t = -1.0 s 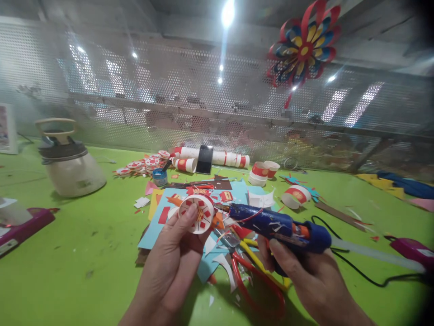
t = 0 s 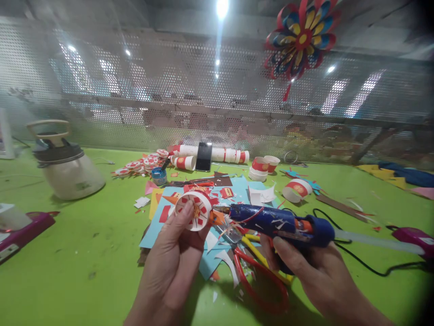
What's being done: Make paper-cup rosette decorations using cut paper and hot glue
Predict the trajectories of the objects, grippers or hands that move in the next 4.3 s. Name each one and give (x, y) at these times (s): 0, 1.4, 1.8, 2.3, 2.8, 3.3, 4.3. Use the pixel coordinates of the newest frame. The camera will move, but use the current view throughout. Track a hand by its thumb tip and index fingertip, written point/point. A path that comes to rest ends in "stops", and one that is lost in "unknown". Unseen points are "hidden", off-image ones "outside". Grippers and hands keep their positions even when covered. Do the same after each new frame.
red and white paper-cup rosette: (194, 211) (197, 212) (196, 213) (196, 214) (195, 213) (199, 216) (204, 223)
left hand: (193, 205)/(186, 199) (195, 206)/(189, 199) (195, 204)/(190, 196) (197, 205)/(193, 199) (195, 205)/(191, 200) (199, 207)/(197, 202) (212, 213)/(210, 209)
right hand: (269, 238)/(272, 263) (269, 232)/(275, 263) (269, 234)/(274, 265) (270, 232)/(278, 268) (270, 235)/(272, 268) (269, 231)/(277, 268) (272, 229)/(277, 256)

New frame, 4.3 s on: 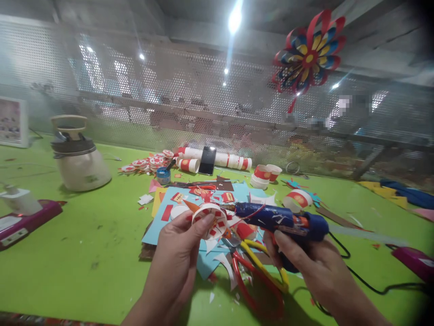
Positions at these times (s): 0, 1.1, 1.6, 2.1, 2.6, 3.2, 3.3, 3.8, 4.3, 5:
red and white paper-cup rosette: (210, 222) (204, 228) (196, 217) (185, 223) (189, 229) (201, 225) (203, 221) (212, 219) (214, 246) (222, 244)
blue hot glue gun: (279, 221) (287, 236) (294, 246) (282, 197) (264, 205) (266, 213) (265, 212) (259, 204) stops
left hand: (218, 213)/(215, 209) (207, 218)/(204, 213) (195, 210)/(191, 204) (186, 219)/(186, 213) (189, 224)/(190, 217) (200, 221)/(200, 216) (203, 218)/(201, 213) (213, 217)/(207, 213) (188, 239)/(197, 225) (219, 241)/(219, 239)
right hand: (273, 233)/(276, 260) (279, 248)/(287, 291) (290, 262)/(280, 288) (273, 206)/(279, 207) (267, 210)/(267, 204) (265, 205)/(261, 204) (253, 215)/(248, 217) (220, 230)/(218, 221) (223, 244)/(226, 239) (228, 240)/(228, 232)

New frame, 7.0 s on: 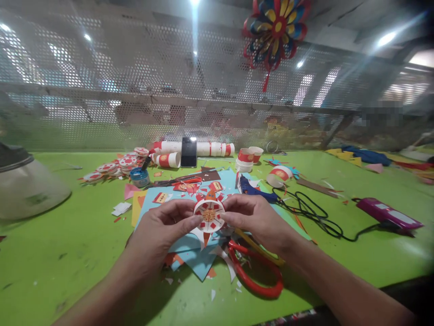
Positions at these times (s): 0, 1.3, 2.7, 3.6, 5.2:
red and white paper-cup rosette: (210, 216) (207, 213) (197, 207) (193, 199) (173, 181)
left hand: (204, 217)/(198, 208) (202, 216)/(196, 214) (187, 204)/(189, 204) (181, 201)/(183, 200) (161, 182)/(165, 176)
right hand: (220, 218)/(220, 217) (217, 213)/(218, 224) (214, 224)/(213, 225) (254, 177)/(252, 170) (361, 212)/(336, 206)

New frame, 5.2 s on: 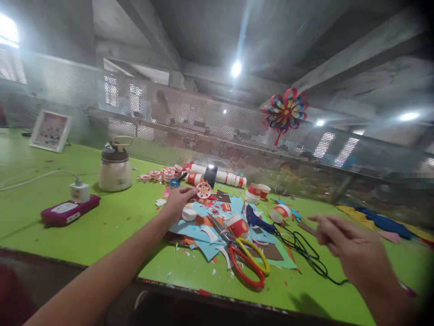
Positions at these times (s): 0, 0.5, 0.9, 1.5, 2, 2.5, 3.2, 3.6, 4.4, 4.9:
red and white paper-cup rosette: (203, 190) (204, 192) (206, 194) (209, 195) (210, 195) (213, 196) (219, 205) (219, 206) (219, 202) (215, 197)
left hand: (197, 188)/(198, 186) (198, 189)/(199, 190) (202, 192)/(201, 194) (204, 193)/(203, 194) (205, 194)/(205, 195) (207, 196)/(209, 196) (214, 202)/(214, 204) (214, 203)/(215, 206) (214, 202)/(217, 201) (209, 198)/(207, 199)
right hand: (304, 222)/(300, 224) (251, 205)/(250, 213) (251, 211)/(249, 218) (250, 214)/(249, 222) (248, 217)/(246, 225) (248, 216)/(246, 224) (223, 199)/(222, 203) (224, 199)/(224, 203) (227, 198)/(224, 204) (231, 195)/(231, 210)

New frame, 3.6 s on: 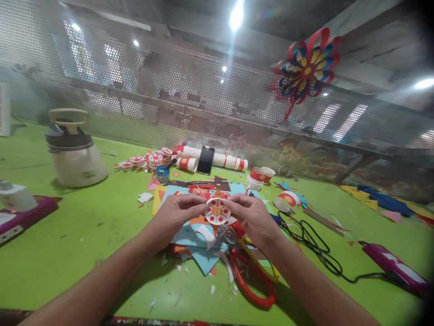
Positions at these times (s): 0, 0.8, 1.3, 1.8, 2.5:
red and white paper-cup rosette: (217, 211) (217, 204) (212, 198) (210, 197) (196, 189)
left hand: (211, 208)/(212, 210) (210, 207)/(214, 203) (203, 201)/(200, 200) (202, 200)/(198, 199) (190, 193)/(189, 193)
right hand: (224, 202)/(225, 206) (228, 200)/(224, 206) (234, 195)/(233, 213) (251, 180)/(248, 191) (241, 194)/(241, 210)

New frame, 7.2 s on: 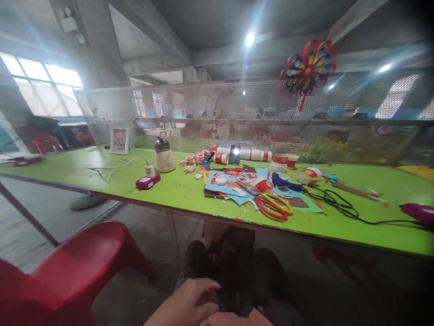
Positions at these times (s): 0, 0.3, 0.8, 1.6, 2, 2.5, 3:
plain white paper-cup base: (220, 180) (220, 180) (227, 176) (240, 167) (251, 169) (247, 177) (231, 161)
left hand: (212, 311)/(222, 290) (227, 224)/(234, 218) unknown

